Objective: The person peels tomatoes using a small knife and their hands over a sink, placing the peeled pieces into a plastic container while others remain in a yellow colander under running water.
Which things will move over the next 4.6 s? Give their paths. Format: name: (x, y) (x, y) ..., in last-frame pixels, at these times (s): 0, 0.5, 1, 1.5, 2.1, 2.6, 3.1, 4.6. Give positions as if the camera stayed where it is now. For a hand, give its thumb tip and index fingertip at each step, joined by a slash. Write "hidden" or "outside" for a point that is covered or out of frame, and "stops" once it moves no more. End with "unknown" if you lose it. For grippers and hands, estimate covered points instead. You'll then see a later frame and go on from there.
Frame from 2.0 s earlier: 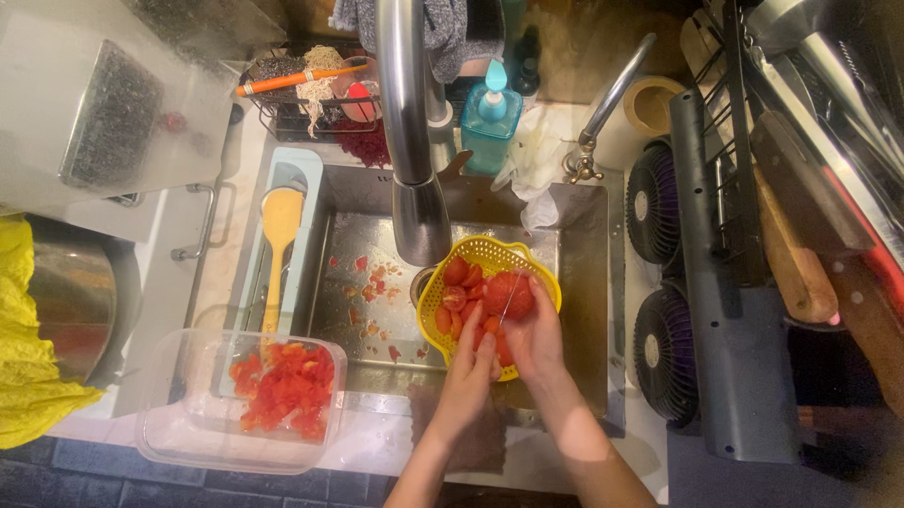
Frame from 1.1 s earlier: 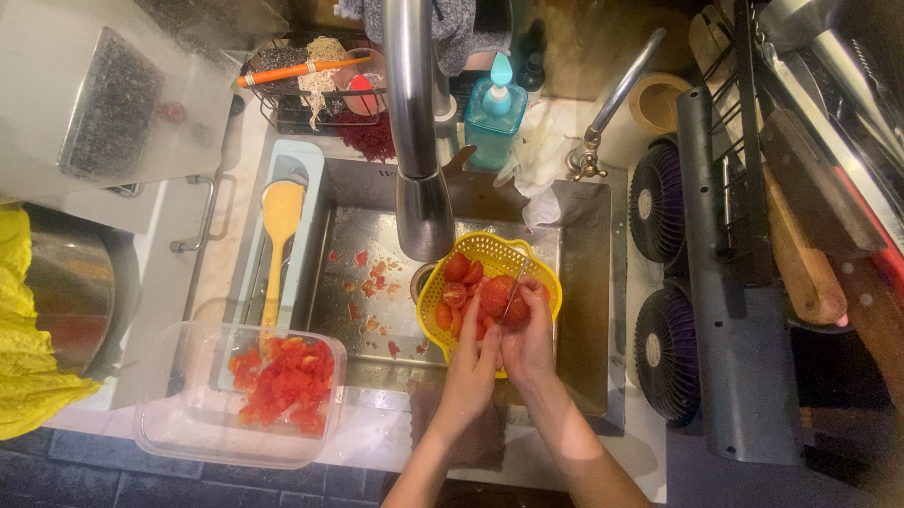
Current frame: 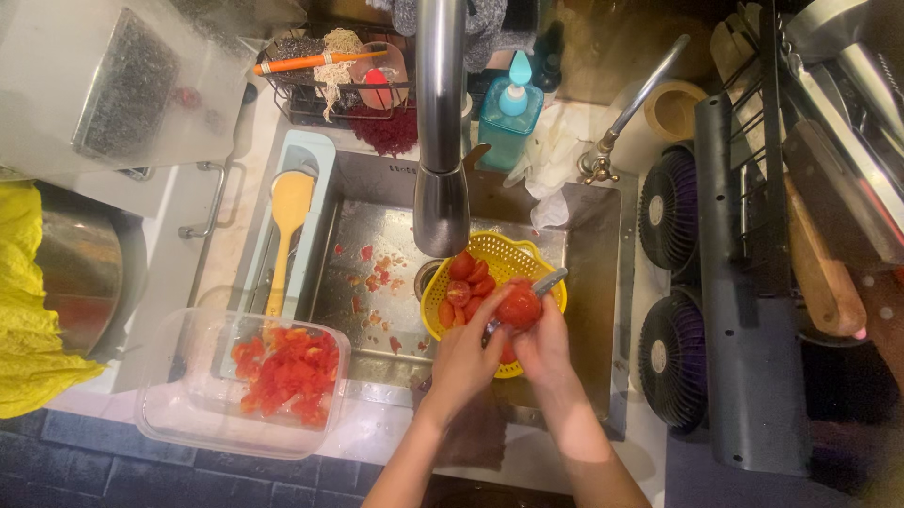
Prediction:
small metal knife: (517, 303) (514, 305) (502, 299) (496, 307) (434, 302) (444, 304) (448, 310) (499, 328)
red tomato with pale core: (518, 305) (524, 303) (516, 301) (519, 301) (499, 264) (492, 262) (502, 268) (502, 268)
left hand: (504, 332)/(504, 288) (506, 326)/(510, 290) (496, 318)/(500, 284) (488, 321)/(498, 290) (435, 320)/(403, 275) (442, 324)/(415, 283) (443, 332)/(417, 290) (486, 346)/(483, 305)
right hand: (546, 289)/(522, 279) (536, 279)/(514, 272) (559, 274)/(506, 270) (515, 291)/(507, 281) (487, 262)/(500, 264) (504, 261)/(508, 238) (515, 300)/(518, 278) (522, 285)/(493, 285)

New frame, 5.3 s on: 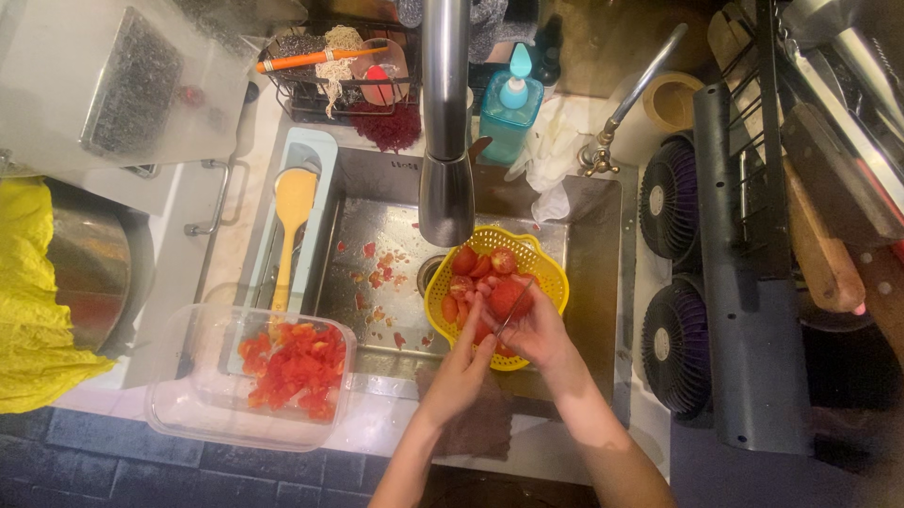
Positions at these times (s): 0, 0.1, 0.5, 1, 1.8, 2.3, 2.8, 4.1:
small metal knife: (506, 320) (506, 320) (510, 316) (509, 301) (503, 311) (485, 297) (477, 293) (438, 302)
red tomato: (508, 299) (509, 298) (517, 294) (504, 301) (506, 310) (495, 308) (488, 305) (521, 285)
left hand: (491, 338)/(478, 292) (494, 338)/(480, 294) (498, 336)/(479, 287) (497, 324)/(478, 276) (496, 334)/(493, 294) (480, 324)/(482, 300) (473, 315)/(474, 292) (435, 323)/(407, 279)
right hand: (522, 275)/(495, 279) (518, 275)/(495, 279) (529, 276)/(500, 269) (518, 281)/(486, 279) (509, 291)/(501, 284) (493, 291)/(482, 283) (484, 288)/(471, 287) (517, 289)/(516, 264)

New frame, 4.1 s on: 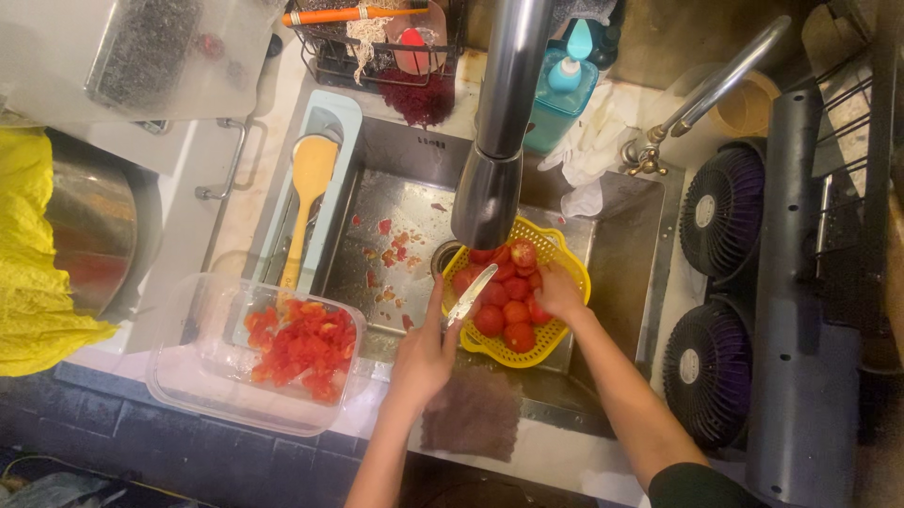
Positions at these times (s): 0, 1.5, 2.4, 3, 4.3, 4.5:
small metal knife: (463, 303) (470, 304) (468, 304) (502, 310) (531, 321) (535, 321)
left hand: (458, 326)/(433, 275) (464, 328)/(440, 273) (459, 335)/(438, 285) (492, 329)/(500, 302) (512, 343)/(509, 298) (515, 342)/(510, 296)
right hand: (538, 290)/(540, 264) (540, 288)/(540, 261) (532, 286)/(542, 271) (558, 281)/(521, 273) (551, 276)/(522, 273) (558, 276)/(524, 266)

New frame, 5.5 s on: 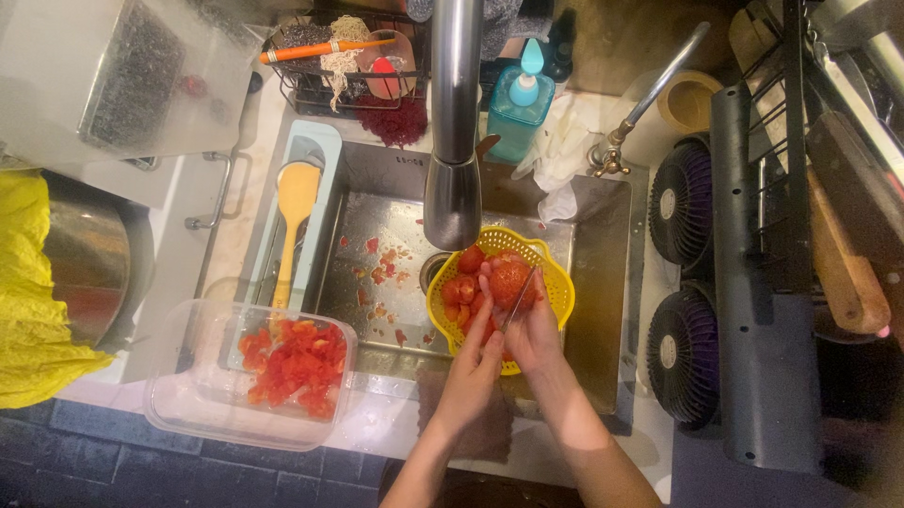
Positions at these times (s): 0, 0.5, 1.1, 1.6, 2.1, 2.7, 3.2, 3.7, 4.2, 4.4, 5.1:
small metal knife: (516, 309) (519, 308) (507, 307) (493, 301) (505, 308) (505, 307) (510, 303) (508, 302) (503, 299) (496, 303) (487, 301)
large orange-red tomato: (511, 282) (514, 285) (506, 290) (508, 286) (504, 290) (507, 290) (497, 295) (503, 290) (506, 289) (508, 286) (506, 293)
left hand: (499, 334)/(491, 293) (501, 340)/(494, 299) (496, 330)/(482, 285) (478, 322)/(485, 284) (484, 331)/(480, 291) (483, 333)/(482, 299) (492, 325)/(478, 288) (493, 323)/(480, 277) (495, 316)/(483, 268) (499, 320)/(487, 275) (489, 317)/(486, 282)
right hand: (540, 270)/(504, 258) (545, 270)/(509, 258) (537, 271)/(505, 263) (515, 288)/(499, 264) (514, 311)/(488, 268) (518, 310)/(489, 270) (507, 312)/(481, 277) (514, 309)/(501, 278) (513, 308)/(497, 275) (533, 272)/(501, 261) (500, 282)/(489, 271)

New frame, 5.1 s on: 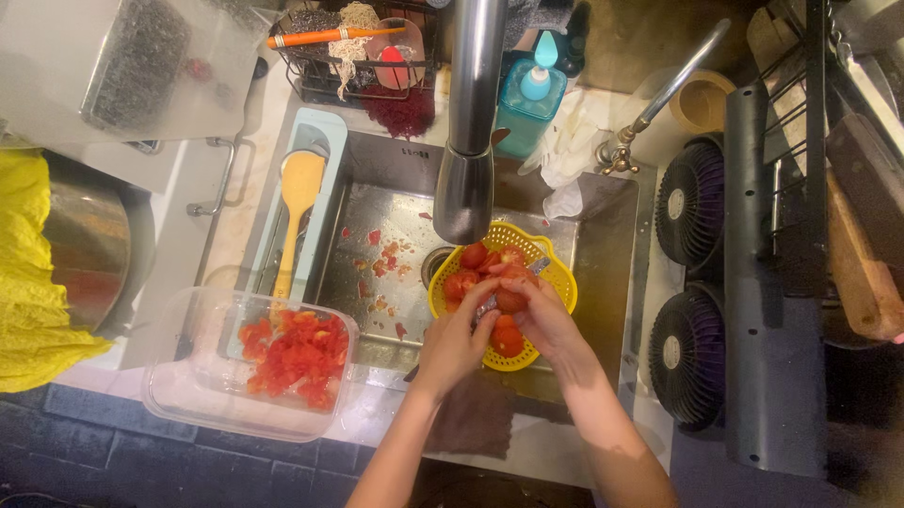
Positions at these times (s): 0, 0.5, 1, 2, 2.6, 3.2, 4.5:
small metal knife: (494, 299) (497, 293) (440, 285) (464, 311) (479, 292) (514, 326) (522, 314)
large orange-red tomato: (513, 292) (519, 291) (531, 294) hidden hidden hidden hidden
deep red tomato: hidden hidden (533, 319) (525, 316) (525, 293) (521, 306) (518, 304)
left hand: (496, 316)/(493, 280) (490, 312)/(499, 281) (443, 303)/(422, 255) (459, 331)/(438, 285) (469, 328)/(455, 293) (503, 341)/(499, 298) (507, 334)/(492, 285)
right hand: (507, 280)/(496, 268) (519, 274)/(494, 266) (520, 277)/(511, 271) (522, 334)/(522, 305) (525, 284)/(512, 279) (535, 284)/(505, 278) (526, 278)/(502, 278)

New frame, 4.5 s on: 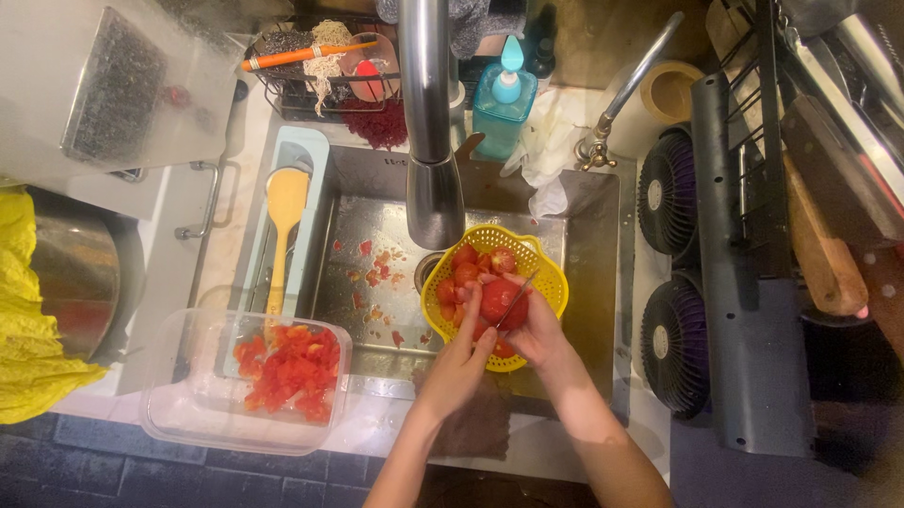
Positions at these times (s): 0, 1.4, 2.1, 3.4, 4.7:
small metal knife: (506, 312) (491, 306) (471, 320) (445, 307) (454, 310)
left hand: (492, 332)/(475, 285) (487, 326)/(487, 285) (478, 332)/(452, 272) (444, 328)/(413, 280) (450, 330)/(428, 283)
right hand: (511, 276)/(487, 277) (544, 278)/(500, 276) (508, 292)/(498, 275) (495, 292)/(516, 273) (491, 309)/(495, 285)

